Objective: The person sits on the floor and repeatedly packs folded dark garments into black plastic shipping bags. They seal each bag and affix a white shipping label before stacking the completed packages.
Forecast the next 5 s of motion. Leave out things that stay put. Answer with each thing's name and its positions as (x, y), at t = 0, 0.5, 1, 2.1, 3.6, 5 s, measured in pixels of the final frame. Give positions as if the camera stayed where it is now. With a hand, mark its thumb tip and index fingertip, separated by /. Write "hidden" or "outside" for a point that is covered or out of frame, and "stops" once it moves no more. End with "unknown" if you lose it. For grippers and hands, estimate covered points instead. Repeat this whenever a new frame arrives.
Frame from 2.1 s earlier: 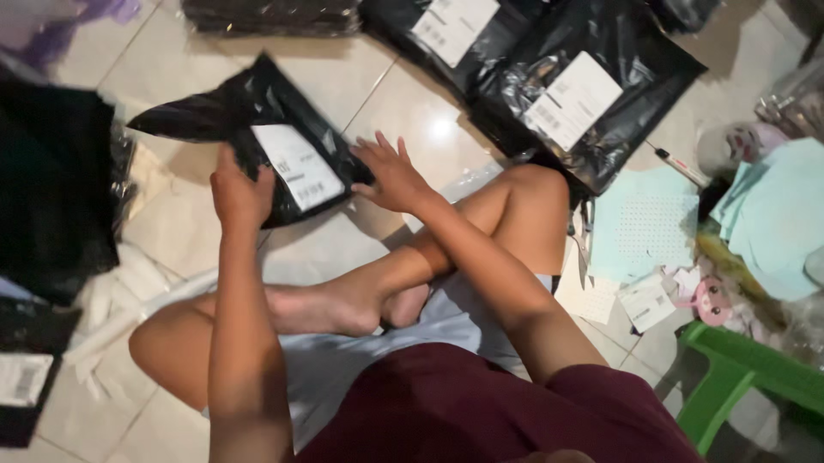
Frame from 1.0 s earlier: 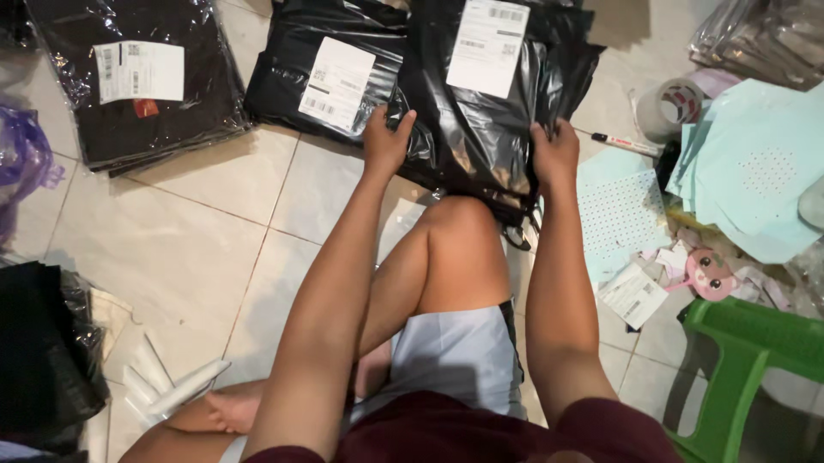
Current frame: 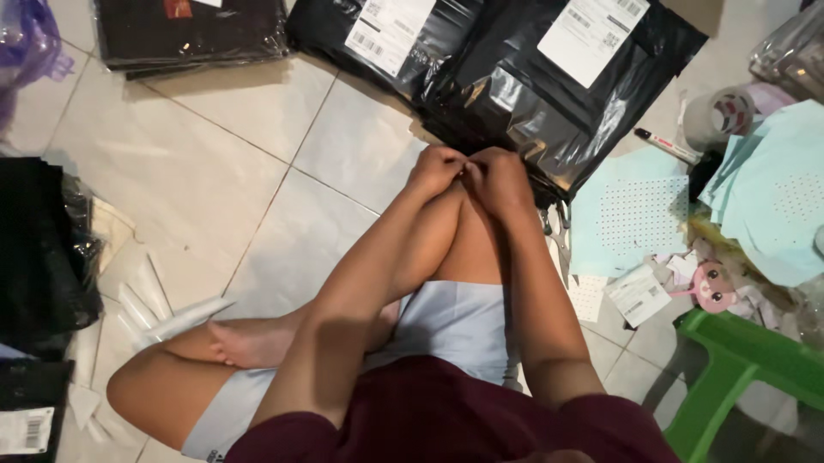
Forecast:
folded dark garment in clear plastic: (191, 26) (191, 26) (178, 62) (217, 216) (218, 217) (190, 223)
white shipping label: (206, 3) (206, 3) hidden (222, 219) (347, 147) (347, 147)
left hand: (467, 163)/(470, 162) (289, 224)/(286, 215) (251, 229)/(253, 226) (249, 262)/(226, 249) (222, 211)/(185, 190) (56, 278)/(11, 283)
right hand: (469, 164)/(468, 158) (287, 134)/(282, 114) (188, 86)/(177, 35) (228, 254)/(224, 243) (224, 202)/(206, 171) (239, 233)/(215, 220)

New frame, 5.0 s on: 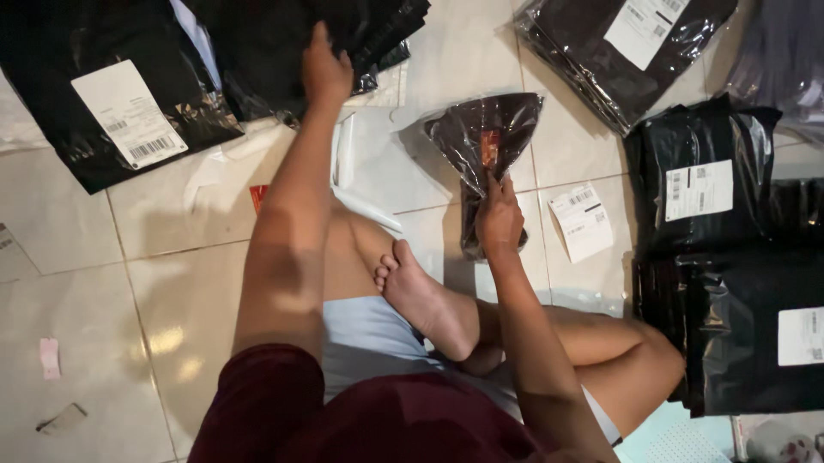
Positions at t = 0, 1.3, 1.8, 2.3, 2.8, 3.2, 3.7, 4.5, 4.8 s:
folded dark garment in clear plastic: (487, 157) (473, 148) (471, 148) (473, 144) (476, 172) (448, 218) (505, 223) (494, 228) (483, 266)
black plastic shipping bag: (303, 45) (327, 52) (328, 52) (330, 52) (388, 79) (397, 128) (461, 138) (491, 141) (479, 168)
left hand: (347, 55)/(325, 21) (382, 58)/(371, 57) (380, 65)/(372, 51) (368, 47)/(366, 49) (421, 100)/(420, 99) (419, 164)/(418, 160) (459, 182)/(457, 177) (464, 202)/(449, 207) (472, 256)/(455, 249)
right hand: (490, 195)/(490, 170) (484, 191)/(480, 169) (482, 190)/(479, 167) (483, 190)/(481, 166) (515, 230)/(505, 207) (496, 250)/(481, 235) (526, 243)/(523, 229) (525, 236)/(526, 218) (516, 223)/(514, 213)

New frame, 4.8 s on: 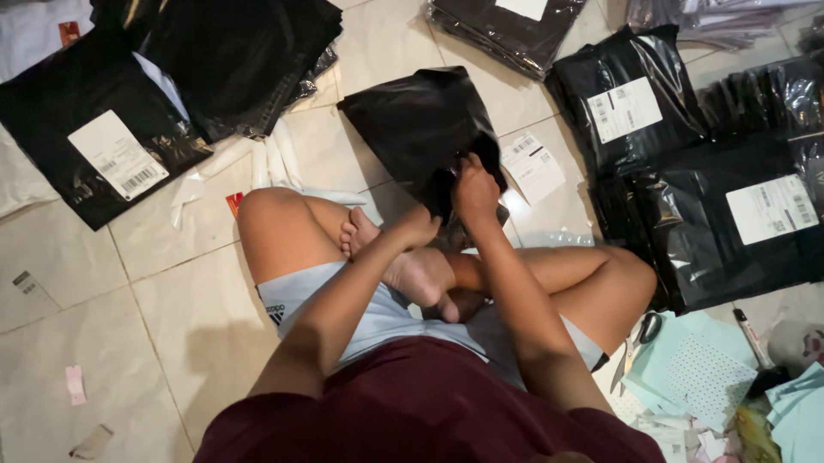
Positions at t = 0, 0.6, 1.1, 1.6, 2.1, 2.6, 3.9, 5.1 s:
folded dark garment in clear plastic: (451, 221) (449, 230) (426, 218) (416, 209) (418, 205) hidden hidden hidden
black plastic shipping bag: (422, 131) (426, 111) (437, 126) (441, 121) (434, 120) (442, 120) (441, 126) (439, 136)
left hand: (441, 217)/(427, 216) (471, 183)/(476, 172) (452, 244)/(448, 234) (453, 232)/(446, 214) (457, 235)/(452, 208) (463, 233)/(457, 218) (389, 171)/(376, 173) (370, 189)/(366, 186)
right hand: (465, 170)/(463, 162) (451, 176)/(460, 172) (459, 223)/(468, 200) (455, 205)/(459, 190) (446, 174)/(445, 160) (446, 185)/(451, 165) (508, 168)/(513, 171) (531, 211)/(527, 206)

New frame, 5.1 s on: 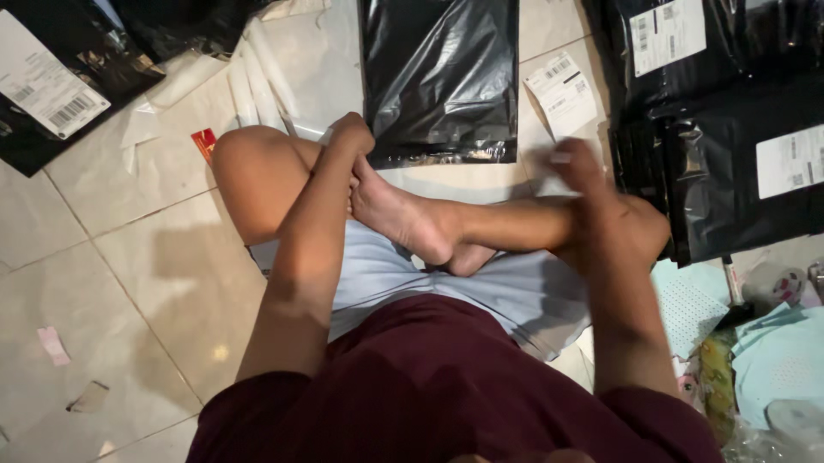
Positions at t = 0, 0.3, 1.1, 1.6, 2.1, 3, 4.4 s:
white shipping label: (561, 95) (561, 95) (561, 95) (561, 95) (561, 95) (561, 95) (516, 100)
black plastic shipping bag: (440, 75) (443, 68) (451, 70) (454, 66) (452, 57) (448, 59) (454, 45)
left hand: (364, 141)/(359, 138) (367, 139)/(360, 133) (357, 103)/(366, 94) (379, 137)/(386, 138) (378, 120)/(370, 116) (403, 153)/(417, 107) (468, 153)/(471, 150)
right hand: (547, 165)/(543, 160) (663, 172)/(667, 176) (587, 147)/(589, 142) (537, 147)/(531, 143) (535, 115)/(538, 119) (465, 157)/(478, 110) (524, 115)/(535, 104)

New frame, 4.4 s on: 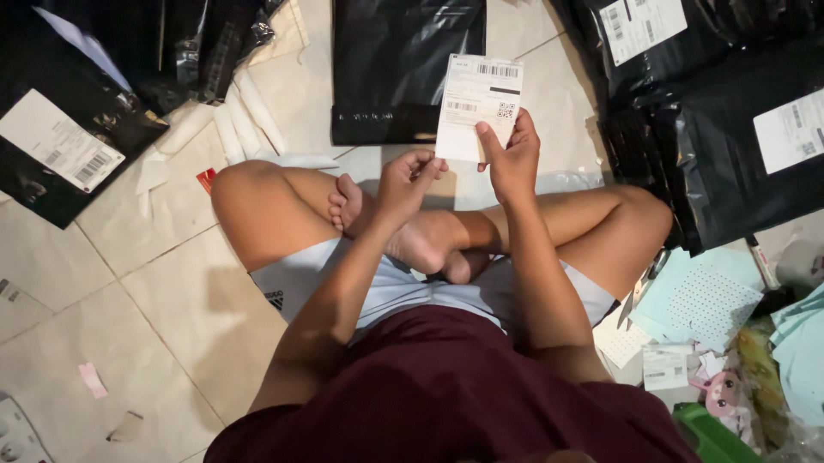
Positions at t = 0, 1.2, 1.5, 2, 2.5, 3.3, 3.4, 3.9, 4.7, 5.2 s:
white shipping label: (479, 109) (432, 155) (418, 169) (445, 126) (438, 134) (397, 159) (378, 154) (462, 87) (412, 101) (415, 75)
left hand: (438, 163)/(441, 161) (410, 158)/(409, 156) (409, 163)/(405, 163) (414, 165)/(417, 161) (411, 163)/(417, 162) (412, 172)/(410, 169) (408, 175)/(407, 169) (191, 198)/(182, 193) (359, 119)/(385, 116) (405, 123)/(408, 132)
right hand: (481, 123)/(491, 111) (447, 147)/(457, 135) (421, 171)/(433, 157) (449, 151)/(452, 148) (443, 157)/(444, 153) (416, 166)/(413, 158) (424, 159)/(420, 156) (504, 107)/(498, 110) (448, 86)/(460, 72) (429, 28)/(432, 25)

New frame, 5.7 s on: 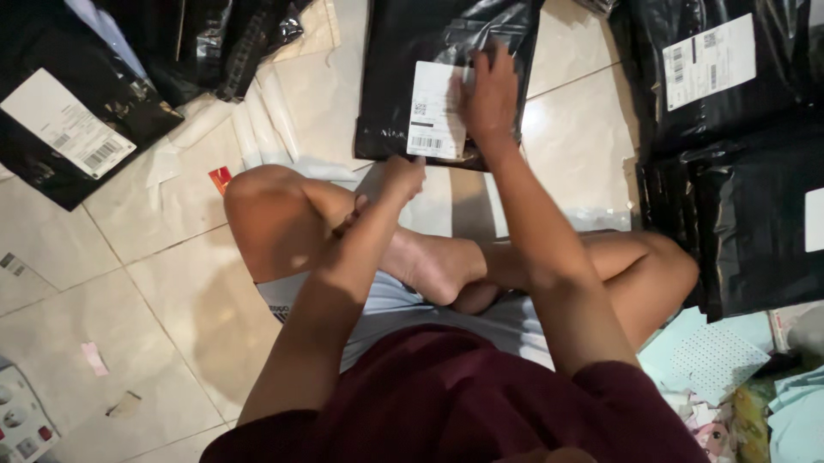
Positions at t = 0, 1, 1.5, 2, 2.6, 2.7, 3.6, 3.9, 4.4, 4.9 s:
white shipping label: (436, 111) (431, 107) (466, 113) outside (816, 273) (820, 272) (803, 257) stops
black plastic shipping bag: (445, 75) (443, 68) (481, 78) outside outside outside (815, 238) stops
folded dark garment in clear plastic: outside outside outside outside outside outside outside outside outside (464, 152)
white shipping label: hidden hidden hidden outside outside outside outside outside outside (459, 152)
left hand: (423, 152)/(420, 168) (430, 124)/(427, 84) (443, 92)/(435, 80) outside (742, 207)/(740, 189) (750, 207)/(748, 192) (507, 131)/(509, 125) (503, 131)/(501, 127) (454, 97)/(478, 104) (417, 190)/(403, 180)
right hand: (456, 80)/(469, 56) (441, 140)/(451, 101) (478, 183)/(494, 128) (793, 297)/outside (770, 297)/(811, 271) (755, 292)/(812, 273) (551, 13)/outside outside (561, 63)/(579, 13) (460, 205)/(481, 165)

